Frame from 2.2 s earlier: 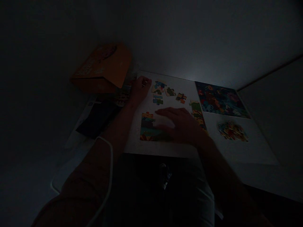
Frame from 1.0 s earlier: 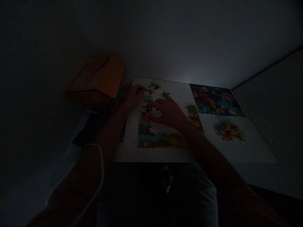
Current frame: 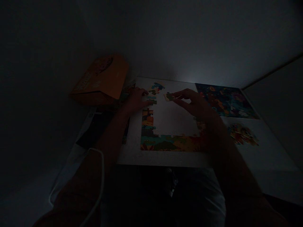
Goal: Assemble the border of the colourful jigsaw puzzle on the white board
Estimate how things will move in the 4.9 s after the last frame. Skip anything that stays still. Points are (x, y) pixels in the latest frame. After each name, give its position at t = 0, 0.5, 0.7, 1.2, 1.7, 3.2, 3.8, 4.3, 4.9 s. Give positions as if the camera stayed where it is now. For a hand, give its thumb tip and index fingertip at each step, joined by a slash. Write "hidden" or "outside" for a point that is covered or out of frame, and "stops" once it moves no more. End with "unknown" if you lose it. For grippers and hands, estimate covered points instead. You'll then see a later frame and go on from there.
green corner puzzle piece: (170, 97) (169, 97) (172, 99) (177, 101) (159, 101) (147, 104) stops
teal and green striped puzzle piece: (151, 100) (155, 98) (157, 99) (166, 107) (166, 107) (165, 106) (165, 107) (165, 108) (166, 102)
left hand: (150, 103)/(147, 95) (154, 102)/(149, 100) (155, 103)/(153, 100) (155, 94)/(156, 94) (160, 99)/(161, 95) (148, 101)/(146, 100) (151, 105)/(148, 101) (151, 101)/(149, 100) (151, 100)/(149, 99)
right hand: (173, 100)/(170, 96) (172, 102)/(168, 94) (172, 102)/(171, 95) (176, 101)/(180, 97) (164, 103)/(166, 101) (166, 110)/(166, 101) (166, 111)/(164, 103) (170, 112)/(162, 101) (169, 109)/(164, 96)

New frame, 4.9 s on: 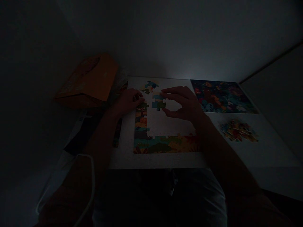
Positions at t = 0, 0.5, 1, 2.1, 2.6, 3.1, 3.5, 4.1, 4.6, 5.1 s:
teal and green striped puzzle piece: (159, 102) (159, 100) (162, 97) (205, 71) (184, 107) (184, 106) (184, 105) stops
blue and cream puzzle piece: (152, 84) (152, 84) (152, 84) (152, 84) (152, 84) (152, 84) (152, 84) (152, 84) (155, 86) (171, 103)
right hand: (162, 109)/(157, 96) (162, 108)/(159, 96) (162, 107)/(162, 89) (199, 90)/(209, 71) (187, 111)/(183, 102) (188, 110)/(183, 102) (187, 107)/(183, 102) (163, 94)/(162, 89) (155, 88)/(161, 84) (176, 110)/(176, 102)

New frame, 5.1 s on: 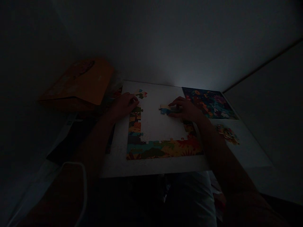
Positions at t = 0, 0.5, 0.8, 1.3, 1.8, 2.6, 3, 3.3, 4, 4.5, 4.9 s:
cream, green and red puzzle piece: (142, 95) (142, 95) (142, 95) (142, 95) (142, 95) (142, 95) (142, 95) (142, 95) (142, 96) (154, 107) (152, 110)
left hand: (138, 102)/(137, 103) (137, 102)/(137, 103) (138, 103)/(137, 103) (137, 101)/(137, 102) (133, 98)/(134, 98) (134, 99)/(134, 99) (135, 99)/(134, 99) (134, 98)/(134, 99) (132, 95)/(133, 96) (135, 98)/(135, 99) (137, 100)/(137, 101)
right hand: (169, 115)/(169, 108) (169, 116)/(167, 108) (169, 116)/(166, 107) (169, 116)/(167, 108) (169, 117)/(168, 109) (170, 116)/(169, 108) (171, 114)/(168, 108) (171, 109)/(169, 103) (143, 99)/(147, 95) (159, 111)/(159, 103) (154, 115)/(156, 104)

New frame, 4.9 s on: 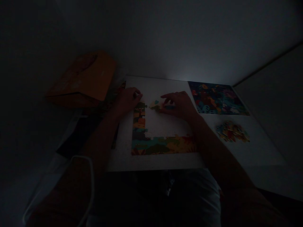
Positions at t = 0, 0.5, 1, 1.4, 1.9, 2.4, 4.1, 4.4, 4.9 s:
cream, green and red puzzle piece: (157, 105) (155, 106) (156, 106) (151, 104) (148, 106) (150, 106) (153, 106) stops
red, teal and cream puzzle piece: hidden hidden hidden hidden hidden hidden (270, 137) (207, 114) (158, 110)
left hand: (141, 96)/(140, 96) (142, 95)/(140, 96) (143, 100)/(141, 99) (149, 109)/(149, 100) (144, 101)/(144, 99) (146, 103)/(145, 100) (145, 95)/(140, 96) (145, 96)/(141, 97) (146, 98)/(143, 97)
right hand: (159, 110)/(160, 99) (156, 112)/(157, 104) (155, 111)/(155, 103) (151, 110)/(153, 100) (156, 112)/(151, 109) (155, 110)/(150, 108) (257, 135)/(262, 135) (196, 119)/(196, 105) (159, 115)/(161, 104)

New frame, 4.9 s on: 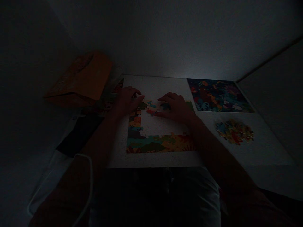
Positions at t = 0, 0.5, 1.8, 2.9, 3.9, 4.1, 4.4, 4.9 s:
red, teal and cream puzzle piece: (153, 108) (155, 105) (154, 105) hidden (161, 101) stops
left hand: (143, 97)/(140, 96) (146, 104)/(145, 98) (149, 109)/(152, 107) (154, 106)/(154, 101) (228, 169)/(225, 146) (225, 167)/(220, 144) (228, 170)/(223, 146) (241, 147)/(239, 134)
right hand: (156, 113)/(158, 102) (159, 109)/(157, 101) (161, 108)/(155, 104) (240, 139)/(241, 126) (265, 158)/(263, 146) (262, 157)/(265, 148) (259, 147)/(256, 136) (254, 133)/(255, 123)

